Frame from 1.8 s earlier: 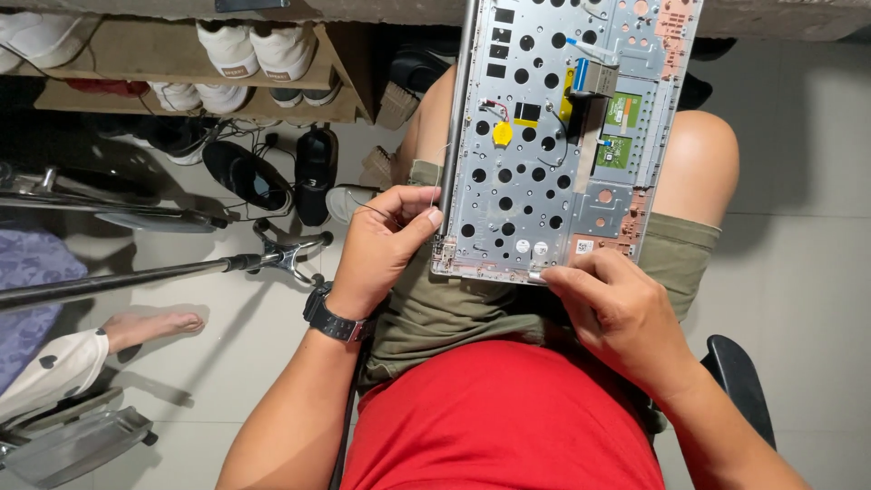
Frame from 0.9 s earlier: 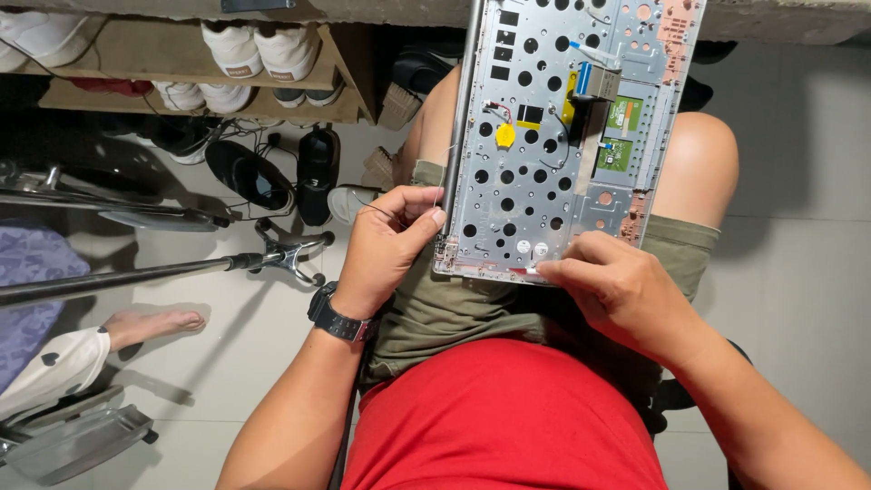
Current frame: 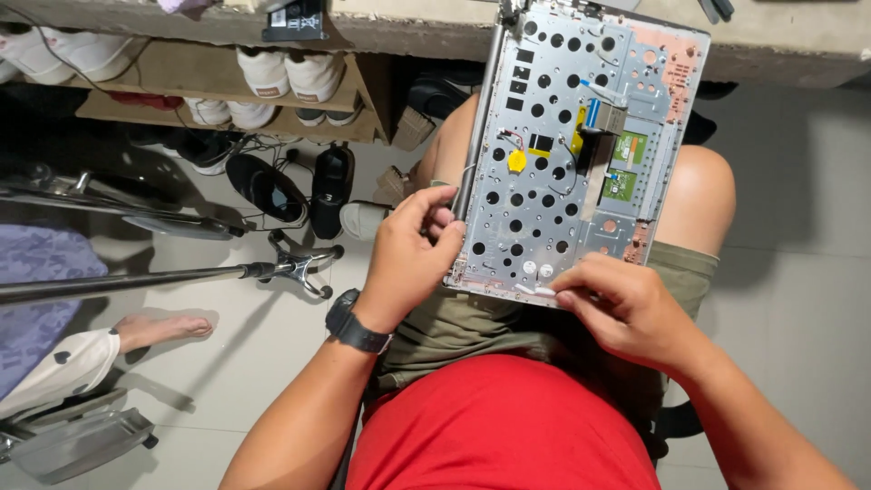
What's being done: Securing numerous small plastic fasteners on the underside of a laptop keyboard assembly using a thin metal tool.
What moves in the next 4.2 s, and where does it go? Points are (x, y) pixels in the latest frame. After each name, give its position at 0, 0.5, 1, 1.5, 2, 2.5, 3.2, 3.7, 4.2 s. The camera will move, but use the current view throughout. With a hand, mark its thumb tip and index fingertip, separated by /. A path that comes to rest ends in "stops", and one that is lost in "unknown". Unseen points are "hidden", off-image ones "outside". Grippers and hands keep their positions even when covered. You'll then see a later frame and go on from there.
silver laptop keyboard assembly: (574, 154) (577, 164) (576, 170) (590, 119) (574, 86) (572, 80) (561, 46) stops
thin metal tool with red tip: (547, 291) (692, 150) (688, 122) (718, 56) (696, 28) (695, 32) (567, 185) (550, 194) (529, 185)
left hand: (459, 226)/(453, 194) (488, 145)/(505, 76) (506, 159)/(500, 100) (505, 108)/(508, 44) (489, 72)/(494, 9) (485, 67)/(492, 8) (462, 181)/(424, 126) (462, 183)/(433, 138) (454, 176)/(432, 132)
right hand: (561, 294)/(551, 297) (688, 163)/(675, 137) (677, 151)/(673, 123) (705, 86)/(697, 67) (683, 53)/(676, 29) (689, 58)/(672, 34) (603, 207)/(567, 177) (566, 191)/(546, 189) (560, 184)/(528, 177)

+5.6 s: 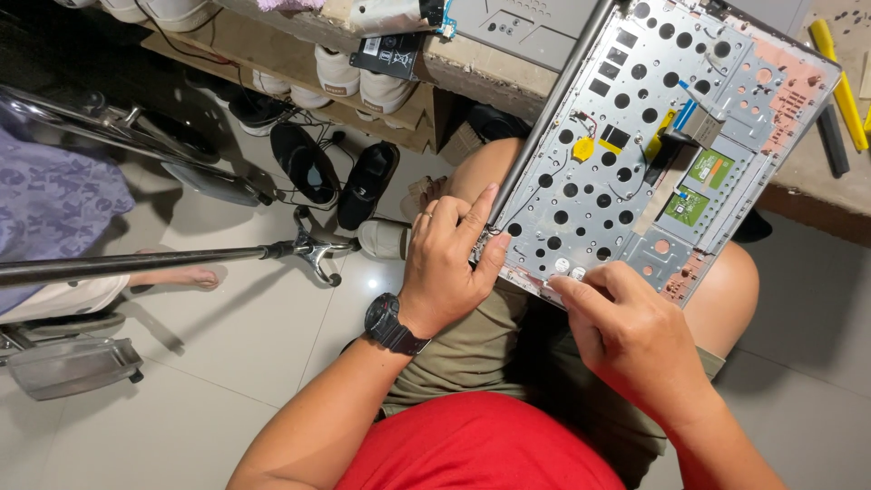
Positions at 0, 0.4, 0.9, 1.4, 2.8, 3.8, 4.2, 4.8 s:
silver laptop keyboard assembly: (652, 148) (653, 148) (660, 157) (662, 157) (661, 164) stops
thin metal tool with red tip: (568, 283) (566, 284) (564, 287) (563, 287) (542, 269) (535, 267) (536, 268) (541, 272)
left hand: (503, 237)/(493, 187) (513, 239)/(526, 181) stops
right hand: (580, 294)/(558, 282) (576, 295)/(554, 282) (571, 295)/(551, 281) (579, 291)/(550, 282) (603, 331)/(548, 272) (565, 258)/(538, 264) (594, 286)/(555, 273) (637, 349)/(583, 300)

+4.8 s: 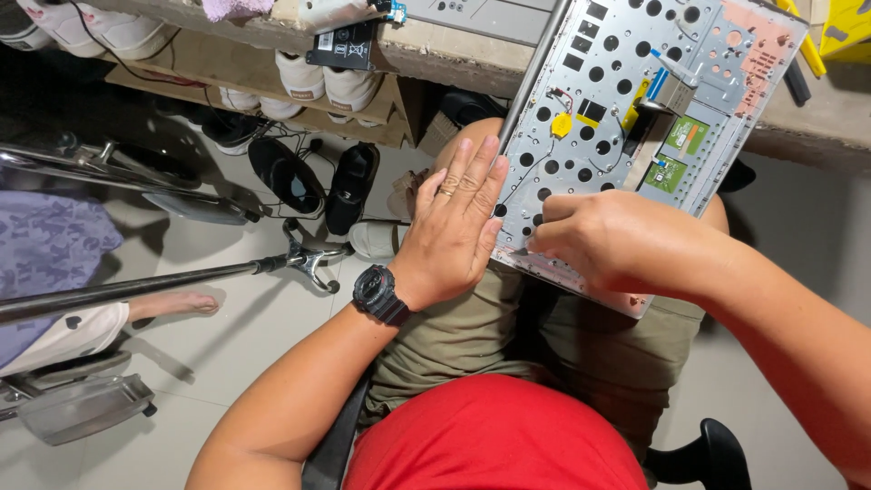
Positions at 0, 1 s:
thin metal tool with red tip: (529, 248) (553, 273)
right hand: (634, 310)/(574, 269) (564, 289)/(542, 266)

